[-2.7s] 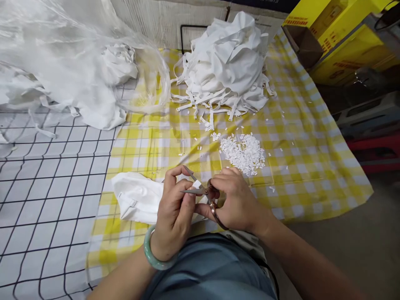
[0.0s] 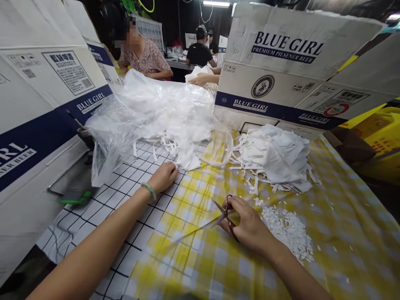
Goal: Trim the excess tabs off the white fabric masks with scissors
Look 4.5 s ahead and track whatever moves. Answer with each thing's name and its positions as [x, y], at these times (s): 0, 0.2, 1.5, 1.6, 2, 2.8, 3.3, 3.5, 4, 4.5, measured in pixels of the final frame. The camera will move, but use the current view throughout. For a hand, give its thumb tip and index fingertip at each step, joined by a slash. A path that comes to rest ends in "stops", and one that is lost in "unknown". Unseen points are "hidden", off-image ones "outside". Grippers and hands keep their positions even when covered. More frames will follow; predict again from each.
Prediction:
metal scissors: [224, 214] [216, 221] [243, 253] [223, 257] [228, 260] [264, 264] [262, 264] [261, 263] [266, 264] [302, 259]
white fabric mask: [188, 156] [185, 155] [207, 221] [207, 223] [206, 224] [226, 227] [231, 225] [232, 226] [234, 226] [231, 229]
left hand: [178, 166]/[177, 162] [177, 153]/[175, 148] [219, 282]/[221, 284] [211, 280]/[216, 289] [207, 259]/[215, 275] [256, 247]/[259, 266] [257, 248]/[262, 266] [258, 249]/[263, 265] [260, 247]/[264, 263] outside
right hand: [222, 218]/[224, 212] [214, 226]/[216, 220] [225, 260]/[222, 243] [216, 264]/[212, 245] [205, 271]/[205, 259] [249, 277]/[271, 284] [246, 273]/[269, 283] [246, 272]/[269, 285] [252, 267]/[276, 291] [280, 258]/[289, 260]

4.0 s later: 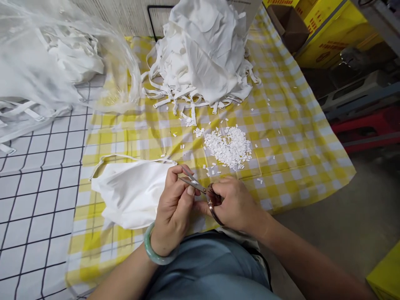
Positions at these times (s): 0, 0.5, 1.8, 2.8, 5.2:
metal scissors: [207, 192] [238, 169] hidden hidden hidden
white fabric mask: [131, 193] [131, 198] [95, 142] hidden hidden
pile of white masks: [202, 53] [202, 53] [202, 53] [227, 68] [197, 63]
left hand: [191, 187]/[198, 198] [214, 224]/[207, 231] [171, 48]/[167, 49] [216, 85]/[217, 41] [210, 75]/[200, 45]
right hand: [191, 204]/[217, 207] [218, 179]/[229, 174] [155, 156]/[140, 144] [277, 11]/[283, 10] [246, 9]/[250, 5]

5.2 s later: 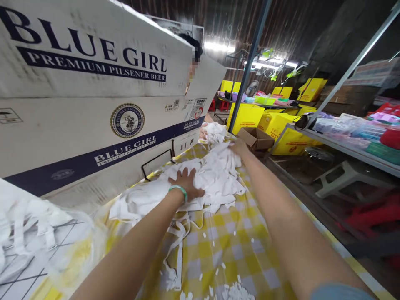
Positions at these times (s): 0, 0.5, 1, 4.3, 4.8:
pile of white masks: [191, 183] [193, 182] [163, 201] hidden hidden
left hand: [202, 193]/[193, 169] [183, 176]/[181, 168] [159, 190]/[156, 179] unknown
right hand: [224, 149]/[226, 146] [211, 190]/[207, 170] [178, 200]/[169, 171] unknown

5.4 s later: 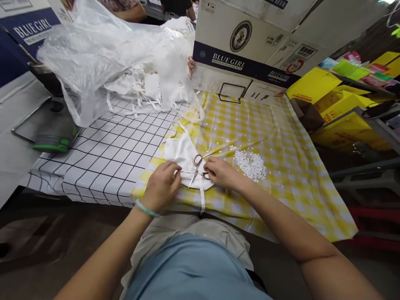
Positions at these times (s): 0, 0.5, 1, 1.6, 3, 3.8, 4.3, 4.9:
metal scissors: [199, 168] [204, 164] [223, 176] [225, 178] [210, 185] [219, 164] [189, 159] [198, 160]
white fabric mask: [185, 160] [185, 160] [185, 160] [185, 160] [184, 162] [184, 172] [180, 167] [171, 165]
left hand: [176, 172]/[179, 172] [197, 164]/[195, 168] [232, 170]/[225, 182] [201, 181]/[199, 183] [199, 191]/[197, 185] [188, 134]/[190, 135] [170, 164]/[164, 168] [185, 170]/[188, 174]
right hand: [210, 170]/[207, 174] [218, 170]/[216, 171] [232, 177]/[234, 161] [218, 182]/[221, 174] [205, 189]/[211, 177] [209, 159]/[219, 155] [179, 162]/[188, 150] [186, 163]/[195, 151]

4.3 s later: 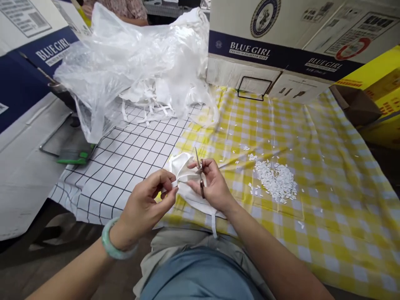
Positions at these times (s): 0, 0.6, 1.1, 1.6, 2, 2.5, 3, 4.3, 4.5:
metal scissors: [201, 173] [207, 178] [216, 184] [225, 190] [248, 193] [252, 196] [251, 197] [223, 183] [390, 7]
white fabric mask: [191, 183] [179, 183] [183, 184] [184, 179] [202, 184] [204, 183] [204, 184] [189, 197] [236, 132]
left hand: [176, 189]/[169, 195] [193, 197]/[196, 202] [198, 204]/[206, 212] [213, 172]/[219, 185] [242, 179]/[243, 193] [243, 183]/[247, 194] [244, 183]/[248, 195] [200, 165]/[205, 138] [281, 59]/[288, 26]
right hand: [187, 183]/[198, 168] [196, 186]/[206, 171] [204, 190]/[214, 177] [211, 194]/[221, 185] [237, 205]/[254, 201] [240, 203]/[259, 207] [239, 203]/[258, 208] [216, 192]/[220, 177] [323, 40]/[338, 36]

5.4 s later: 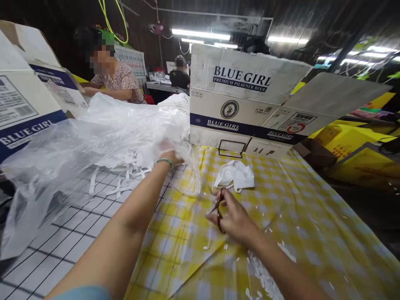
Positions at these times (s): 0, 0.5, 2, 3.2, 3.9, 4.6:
metal scissors: [217, 208] [216, 224] [202, 259] [211, 280] outside outside
white fabric mask: hidden hidden [158, 286] [161, 283] [173, 296] [196, 293]
right hand: [211, 215]/[217, 198] [209, 236]/[214, 218] [196, 267]/[202, 254] [193, 287]/[205, 275] outside outside

